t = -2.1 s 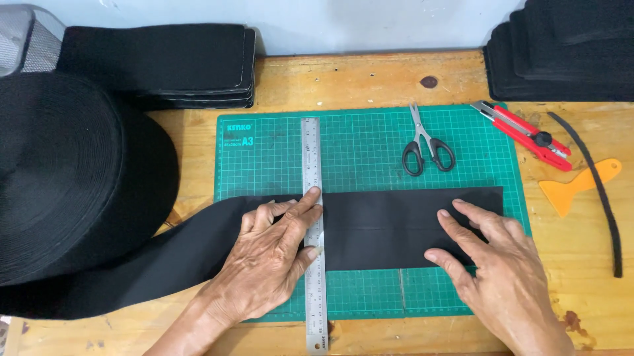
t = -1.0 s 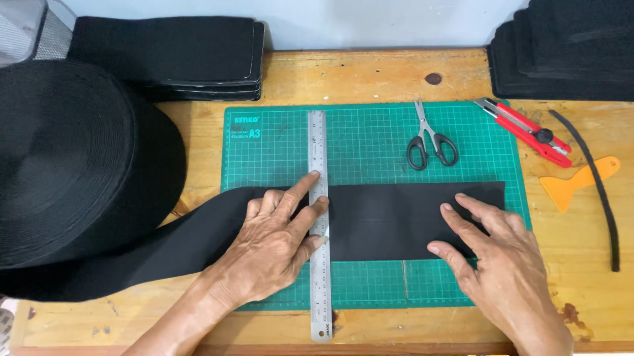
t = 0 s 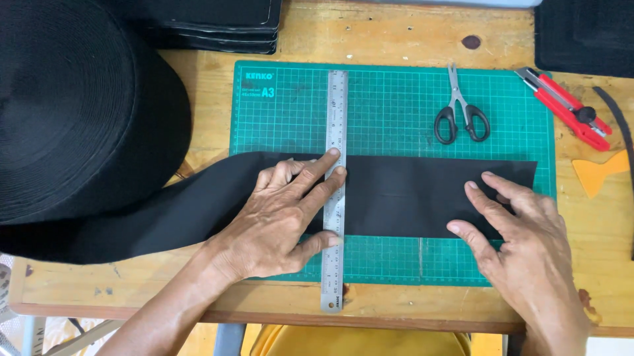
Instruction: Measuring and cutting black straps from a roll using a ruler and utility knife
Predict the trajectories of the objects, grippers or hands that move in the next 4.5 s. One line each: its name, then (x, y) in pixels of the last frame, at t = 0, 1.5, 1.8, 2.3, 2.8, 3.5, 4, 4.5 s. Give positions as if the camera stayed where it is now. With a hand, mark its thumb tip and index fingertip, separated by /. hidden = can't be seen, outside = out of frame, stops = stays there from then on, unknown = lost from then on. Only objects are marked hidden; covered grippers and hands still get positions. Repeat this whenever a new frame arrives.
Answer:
left hand: (338, 242)/(340, 173) (339, 243)/(342, 172) (340, 242)/(343, 174) (341, 242)/(345, 171) (341, 242)/(346, 170) (334, 234)/(338, 193) stops
right hand: (454, 226)/(468, 189) (453, 226)/(469, 189) (454, 227)/(468, 189) (457, 228)/(468, 188) (457, 226)/(471, 189) (456, 227)/(470, 187) (458, 227)/(471, 187) (576, 117)/(589, 94)

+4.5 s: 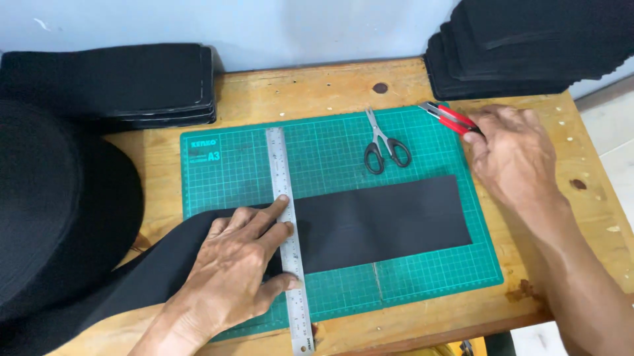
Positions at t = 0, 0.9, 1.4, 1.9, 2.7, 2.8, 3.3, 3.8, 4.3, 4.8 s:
red utility knife: (463, 125) (345, 234) (316, 236) (304, 241) (298, 243) (298, 243) (303, 249) (308, 275) (323, 308) (336, 315)
left hand: (294, 285)/(289, 233) (292, 273)/(281, 240) stops
right hand: (469, 135)/(473, 117) (338, 244)/(330, 201) (310, 251)/(311, 202) (298, 267)/(304, 207) (292, 264)/(296, 208) (292, 265)/(296, 208) (297, 270)/(298, 213) (302, 299)/(305, 238) (321, 340)/(320, 270) (346, 350)/(331, 275)

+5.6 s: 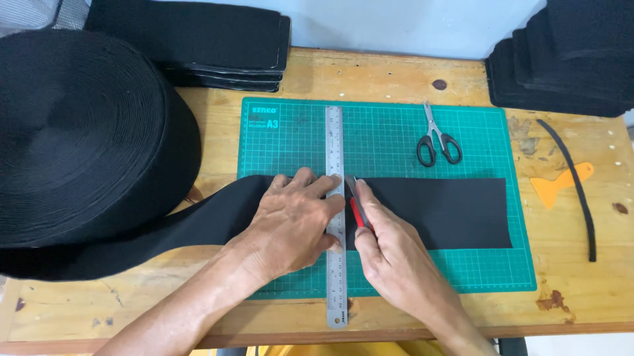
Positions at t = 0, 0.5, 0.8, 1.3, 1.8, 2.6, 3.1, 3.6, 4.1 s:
red utility knife: (359, 215) (351, 222) (354, 238) (363, 286) (371, 310) (350, 215) (381, 238) (523, 209) (559, 241)
rectangular black strap piece: (428, 213) (428, 213) (428, 213) (428, 213) (428, 213) (428, 213) (428, 213) (428, 217) (462, 229)
right hand: (360, 227)/(357, 181) (346, 238)/(350, 183) (354, 256)/(353, 200) (359, 309)/(357, 241) (381, 346)/(365, 267) (346, 235)/(353, 180) (383, 266)/(382, 202) (488, 209)/(512, 219) (523, 238)/(546, 246)

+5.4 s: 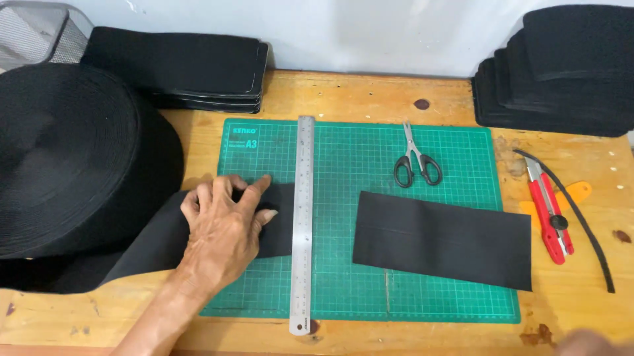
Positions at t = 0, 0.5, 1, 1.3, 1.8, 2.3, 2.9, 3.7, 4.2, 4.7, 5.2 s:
steel ruler: (302, 223) (285, 204) (276, 197) (272, 199) (278, 189) (304, 172) (331, 175) (378, 151) (364, 119) (337, 118) (340, 113)
black-handled scissors: (414, 158) (414, 158) (414, 158) (414, 158) (414, 158) (414, 158) (414, 158) (414, 158) (427, 146) (508, 164) (508, 164)
rectangular black strap piece: (443, 240) (443, 240) (443, 240) (443, 240) (444, 240) (401, 245) (399, 248) (399, 248) (399, 248) (399, 248) (400, 210)
long black strap from roll: (168, 237) (180, 210) (202, 197) (212, 192) stops
left hand: (270, 211)/(265, 179) (284, 200)/(282, 171) (284, 199)/(277, 157) (277, 194)/(280, 143) (290, 181)/(283, 133) (314, 153)/(310, 142) (316, 146)/(324, 156) (316, 155)/(317, 155) (309, 163)/(315, 155) (295, 153)/(299, 147) (297, 149)/(301, 146)

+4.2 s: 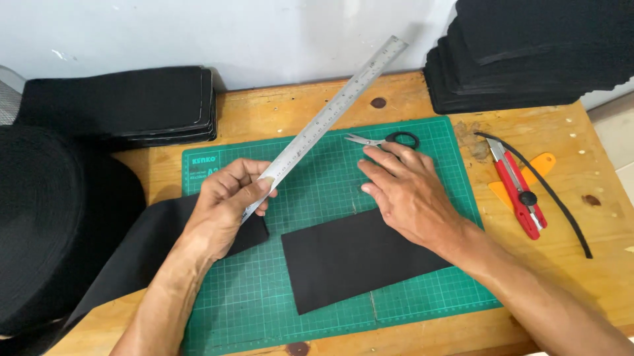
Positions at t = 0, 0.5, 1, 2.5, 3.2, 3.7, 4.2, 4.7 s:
steel ruler: (317, 130) (291, 132) (292, 128) (309, 160) (308, 153) (298, 148) stops
black-handled scissors: (386, 144) (465, 149) stops
rectangular black strap piece: (371, 255) (371, 255) (368, 214) (337, 193) (369, 200) (360, 276) (352, 231) (349, 197)
long black strap from roll: (150, 244) (150, 244) (150, 244) (155, 231) (162, 231) stops
left hand: (270, 183)/(277, 173) (255, 175)/(259, 167) (255, 171)/(260, 166) (291, 209)/(276, 176) (280, 189)/(270, 161) (321, 217)/(323, 205) (319, 215)/(325, 206) (305, 197)/(307, 188)
right hand: (363, 184)/(356, 164) (404, 191)/(404, 171) (417, 194)/(411, 202) (384, 217)/(373, 193) (421, 200)/(413, 202) (401, 223)/(383, 227) (412, 178)/(435, 142) (378, 212)/(380, 207)

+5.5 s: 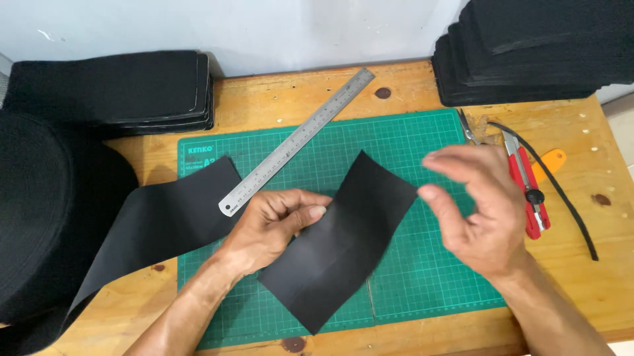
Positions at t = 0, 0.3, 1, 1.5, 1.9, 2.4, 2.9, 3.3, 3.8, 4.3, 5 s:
steel ruler: (298, 140) (298, 140) (303, 142) (297, 136) (336, 128) (300, 126) (331, 193) (320, 227) (305, 242) (282, 231) (301, 243)
rectangular black strap piece: (339, 241) (339, 287) (382, 212) (371, 202) (361, 193) (356, 202) (367, 184) (366, 183) (376, 186) (351, 162) (361, 165)
long black strap from roll: (153, 224) (153, 224) (153, 224) (153, 224) (182, 236) stops
left hand: (321, 210)/(337, 207) (337, 233)/(345, 231) (278, 186)/(269, 151) (270, 181)/(278, 175) (328, 217)/(306, 202) (319, 208)/(302, 198) (308, 223)/(287, 230) (316, 246)/(307, 239) (309, 235)/(310, 245) (284, 225)/(305, 212) (323, 235)/(343, 215)
right hand: (425, 185)/(428, 166) (348, 249)/(341, 222) (415, 197)/(414, 185) (405, 203)/(392, 180) (402, 198)/(398, 161) (394, 199)/(389, 173) (414, 168)/(413, 154) (418, 178)/(402, 164) (423, 214)/(436, 189) (384, 199)/(381, 198) (408, 203)/(397, 195)

